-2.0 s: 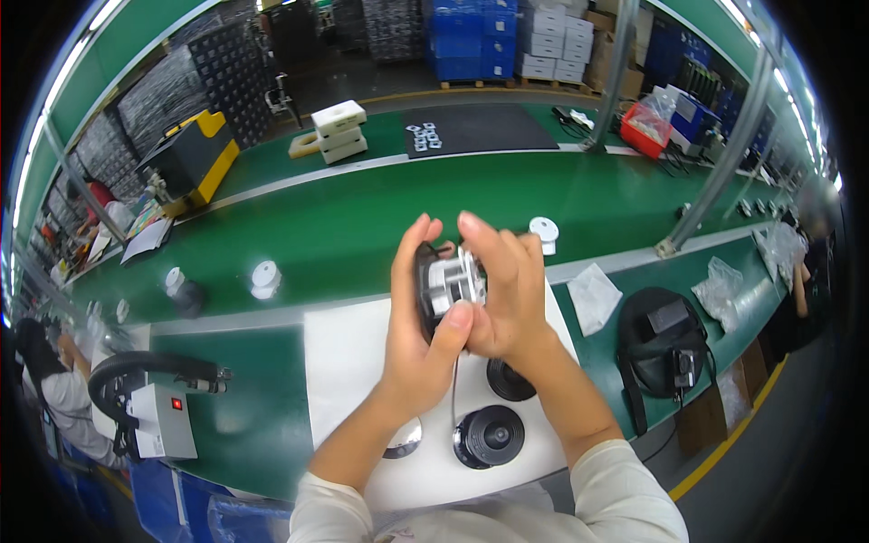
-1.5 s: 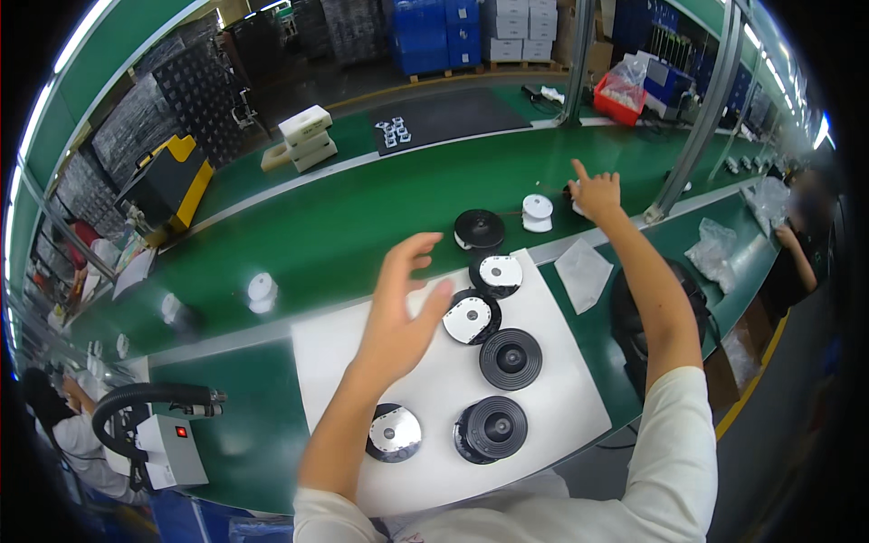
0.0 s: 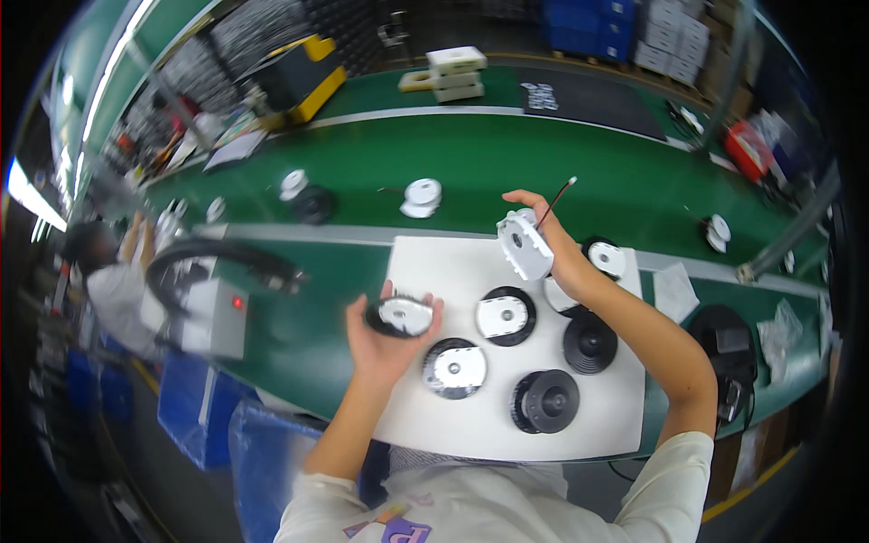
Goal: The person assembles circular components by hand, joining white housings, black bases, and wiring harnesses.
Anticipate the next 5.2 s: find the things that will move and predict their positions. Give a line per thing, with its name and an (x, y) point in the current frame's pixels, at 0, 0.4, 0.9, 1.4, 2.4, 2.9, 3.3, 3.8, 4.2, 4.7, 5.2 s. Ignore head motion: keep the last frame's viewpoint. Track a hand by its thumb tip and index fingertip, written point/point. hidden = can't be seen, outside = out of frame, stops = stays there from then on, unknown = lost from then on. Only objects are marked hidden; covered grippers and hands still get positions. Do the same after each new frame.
white wired housing: (524, 244) (339, 272) (315, 295) (387, 323) (607, 252) (554, 236) (556, 238) (559, 240) (578, 231) (564, 210) (564, 206)
round black base: (401, 316) (311, 319) (302, 394) (328, 292) (526, 201) (534, 209) (535, 209) (539, 220) (559, 215) (538, 202) (537, 198)
left hand: (368, 298)/(387, 279) (283, 316)/(298, 295) (277, 388)/(294, 358) (311, 282)/(330, 264) (456, 166)/(546, 158) (515, 204)/(556, 170) (522, 211)/(560, 172) (520, 209)/(569, 184) (548, 226)/(569, 160) (565, 218)/(557, 154) (572, 234)/(553, 144)
right hand: (528, 208)/(502, 202) (369, 227)/(356, 242) (348, 259)/(333, 284) (437, 248)/(390, 261) (621, 285)/(613, 212) (527, 273)/(550, 223) (530, 270)/(552, 226) (533, 263)/(550, 204) (576, 262)/(552, 179) (567, 242)/(582, 155) (566, 231)/(590, 167)

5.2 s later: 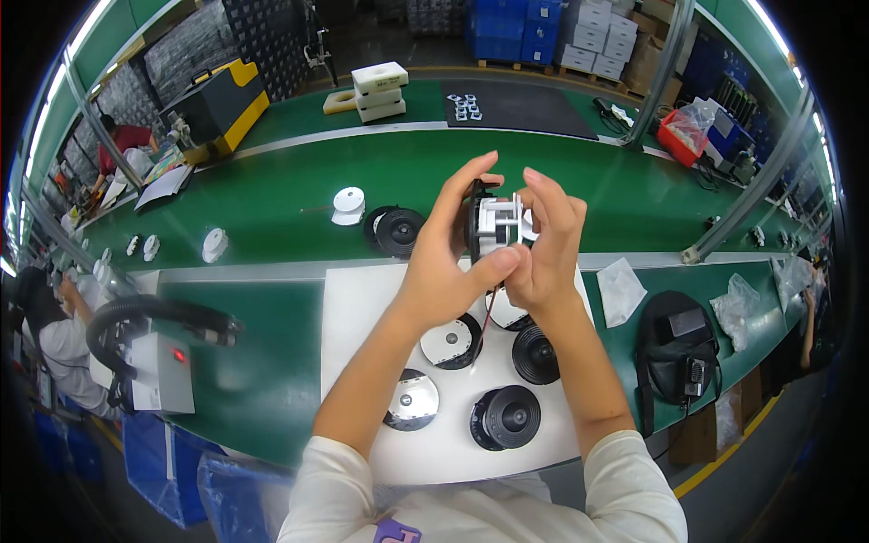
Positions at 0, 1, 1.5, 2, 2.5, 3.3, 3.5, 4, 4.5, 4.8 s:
white wired housing: (502, 224) (686, 216) stops
round black base: (474, 221) (672, 218) stops
white wired housing: hidden (558, 229) (519, 224) (307, 278) (310, 309) (314, 316) (380, 348) (521, 314) (529, 277) (507, 281)
round black base: (401, 231) (443, 253) (334, 331) (262, 331) (291, 422) (269, 369) (269, 335) (350, 279) (460, 256) (476, 272)
left hand: (515, 256)/(487, 160) (443, 280)/(440, 236) (314, 343)/(329, 287) (223, 345)/(237, 322) (246, 429)/(252, 402) (228, 374)/(240, 352) (237, 341)/(255, 314) (286, 256)/(342, 205) (409, 227)/(489, 173) (463, 273)/(504, 188)
right hand: (507, 252)/(528, 181) (549, 214)/(556, 197) (517, 201)/(511, 179) (297, 254)/(287, 272) (294, 282)/(272, 311) (295, 292)/(276, 305) (339, 322)/(301, 313) (579, 249)/(517, 255) (549, 281)/(562, 213) (504, 292)/(523, 233)

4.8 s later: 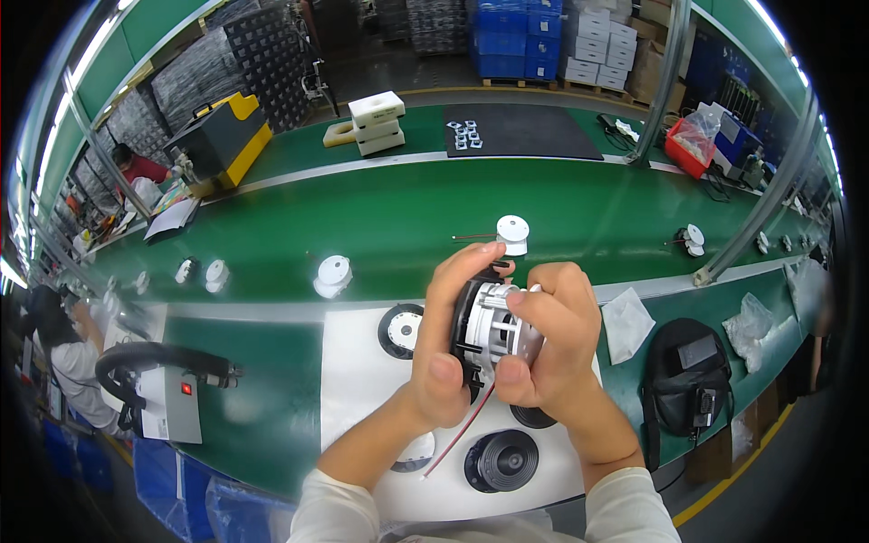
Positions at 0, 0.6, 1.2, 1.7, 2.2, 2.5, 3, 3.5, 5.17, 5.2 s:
white wired housing: (502, 330) (506, 335) (523, 326) (501, 260) (623, 231) stops
round black base: (470, 323) (477, 334) (497, 324) (484, 244) (609, 230) stops
white wired housing: (512, 233) (512, 233) (512, 233) (512, 233) (512, 233) (579, 231) (581, 241) (625, 242) (283, 367) (281, 362)
round black base: (403, 330) (403, 330) (403, 330) (403, 330) (403, 330) (403, 330) (403, 330) (391, 327) (268, 491) (266, 485)
left hand: (428, 359)/(487, 248) (457, 357)/(508, 264) (486, 390)/(507, 243) (474, 264)/(443, 205) (334, 283)/(342, 215) (289, 309)/(311, 227) (396, 316)/(386, 276) (359, 316)/(365, 311) (234, 492)/(241, 467) (233, 482)/(242, 458)
right hand: (483, 364)/(504, 301) (494, 373)/(470, 291) (556, 353)/(518, 260) (505, 248)/(506, 201) (536, 205)/(548, 180) (580, 225)/(585, 203) (576, 229)/(585, 208) (614, 215)/(617, 204) (287, 340)/(273, 367) (287, 333)/(272, 362)

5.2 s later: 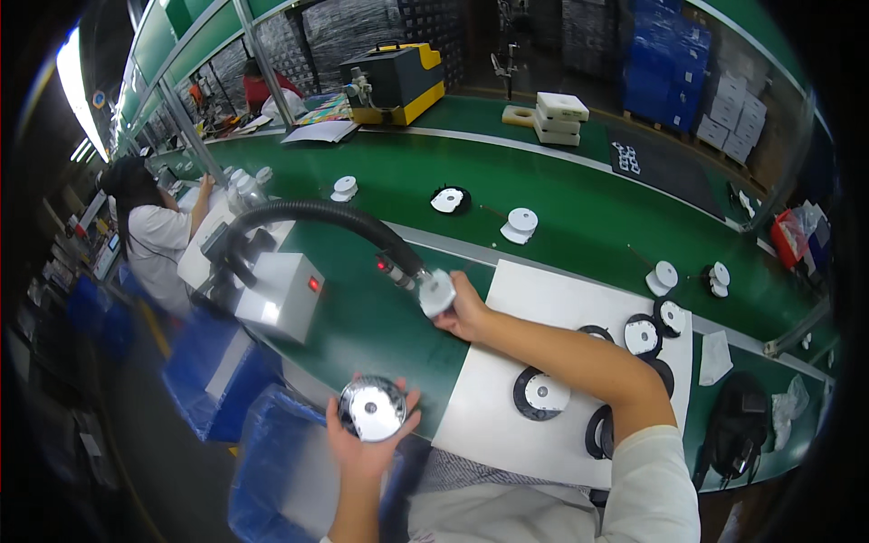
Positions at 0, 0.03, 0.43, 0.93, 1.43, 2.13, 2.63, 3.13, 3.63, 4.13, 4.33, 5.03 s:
white wired housing: (436, 293) (434, 289) (570, 295) (797, 279) (729, 262) (697, 256) (702, 270) (712, 252) (692, 255) (749, 287) stops
round black base: (372, 407) (375, 401) (429, 287) (667, 260) (737, 217) (713, 230) (709, 253) (713, 238) (686, 250) (706, 273) stops
white wired housing: (661, 278) (661, 278) (661, 278) (661, 278) (661, 278) (661, 278) (661, 278) (661, 278) (661, 278) (728, 314) (733, 319) (636, 289)
round black base: (595, 335) (595, 335) (595, 335) (595, 335) (595, 335) (595, 335) (595, 335) (595, 335) (595, 335) (595, 335) (595, 335) (487, 301)
left hand: (330, 399)/(356, 375) (336, 389)/(362, 366) (392, 275)/(413, 263) (552, 211)/(602, 192) (633, 221)/(665, 203) (667, 271)/(669, 225) (674, 277)/(685, 238) (679, 277)/(669, 223) (657, 225)/(646, 186) (653, 257)/(647, 240) (606, 303)/(598, 281) (463, 307)/(498, 280)
right hand: (448, 270)/(424, 291) (447, 265)/(423, 286) (541, 244)/(505, 251) (732, 255)/(712, 234) (718, 283)/(721, 245) (657, 290)/(670, 262) (706, 296)/(689, 235) (689, 285)/(690, 225) (674, 249)/(682, 228) (726, 297)/(734, 284) (733, 300)/(742, 282) (658, 262)/(642, 243)

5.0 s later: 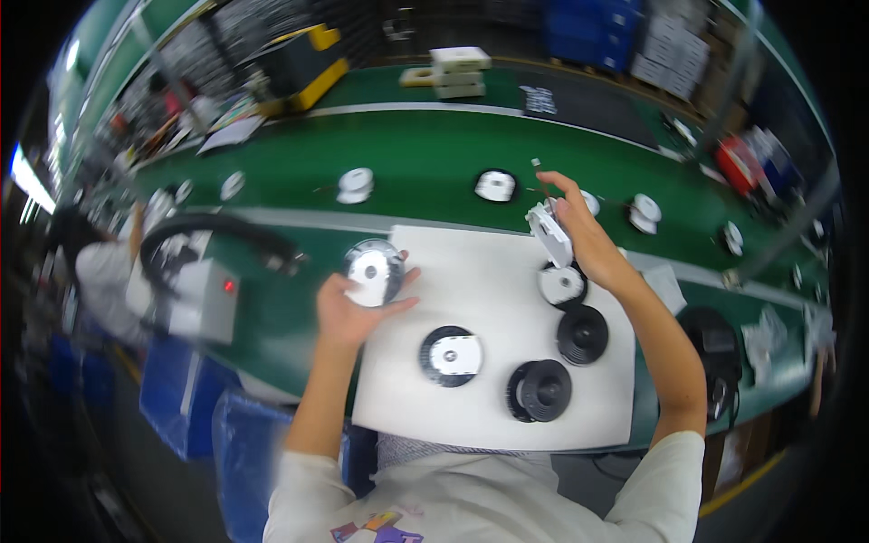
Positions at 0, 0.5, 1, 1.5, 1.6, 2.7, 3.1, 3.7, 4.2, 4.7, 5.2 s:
white wired housing: (550, 233) (300, 252) (297, 274) (560, 237) (629, 231) (584, 190) (587, 190) (585, 185) (554, 185) (606, 203) (606, 203)
round black base: (372, 273) (307, 289) (298, 351) (387, 258) (401, 241) (549, 198) (544, 210) (555, 202) (538, 177) (592, 203) (592, 203)
round black base: (496, 186) (496, 186) (496, 186) (496, 186) (496, 186) (496, 186) (496, 186) (496, 186) (496, 186) (628, 204) (593, 241)
left hand: (350, 283)/(388, 249) (283, 292)/(295, 261) (274, 347)/(286, 322) (355, 248)/(374, 217) (356, 231)/(382, 198) (524, 216)/(555, 173) (527, 227)/(551, 177) (540, 234)/(559, 166) (485, 158)/(483, 148) (485, 156)/(499, 144) (523, 197)/(569, 204)
right hand: (558, 201)/(539, 182) (358, 209)/(345, 231) (350, 241)/(334, 258) (571, 208)/(505, 202) (581, 215)/(532, 202) (546, 251)/(564, 199) (543, 259)/(558, 208) (595, 240)/(575, 161) (542, 178)/(553, 147) (606, 212)/(623, 179) (620, 188)/(629, 164)

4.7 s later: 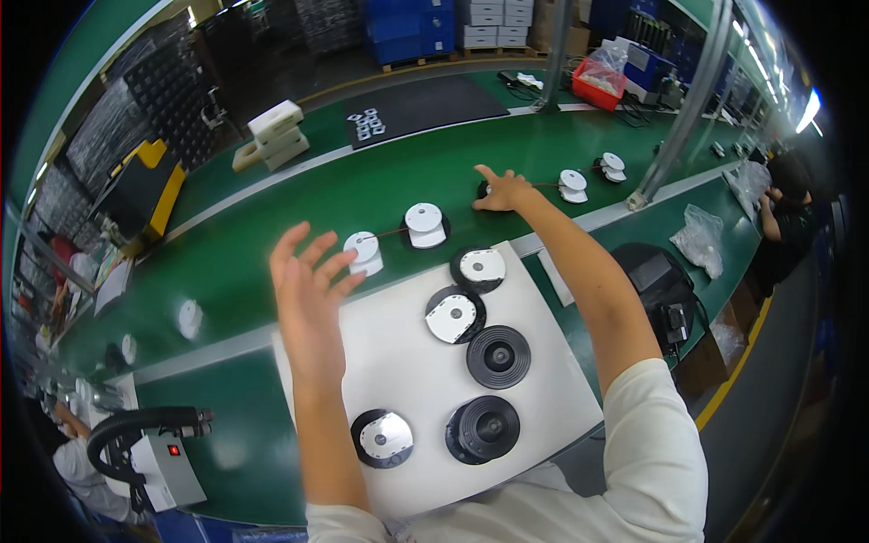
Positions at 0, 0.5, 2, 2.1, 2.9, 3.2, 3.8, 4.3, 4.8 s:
white wired housing: (573, 186) (573, 186) (251, 393) (259, 400) (305, 383) (378, 373) (367, 308) (354, 325) (348, 334)
round black base: (487, 193) (434, 279) (319, 498) (317, 519) (238, 407) (243, 413) (319, 318) (334, 330) (338, 343)
left hand: (286, 261)/(306, 227) (363, 259)/(417, 237) (268, 510)/(266, 480) (273, 533)/(268, 505) (208, 418)/(211, 391) (195, 424)/(194, 374) (229, 338)/(285, 246) (276, 376)/(306, 261) (291, 394)/(309, 272)
right hand: (472, 207)/(476, 164) (469, 185)/(471, 151) (239, 366)/(234, 382) (242, 379)/(235, 392) (282, 327)/(244, 354) (362, 298)/(306, 336) (364, 354)/(347, 265) (334, 368)/(329, 306) (340, 372)/(325, 311)

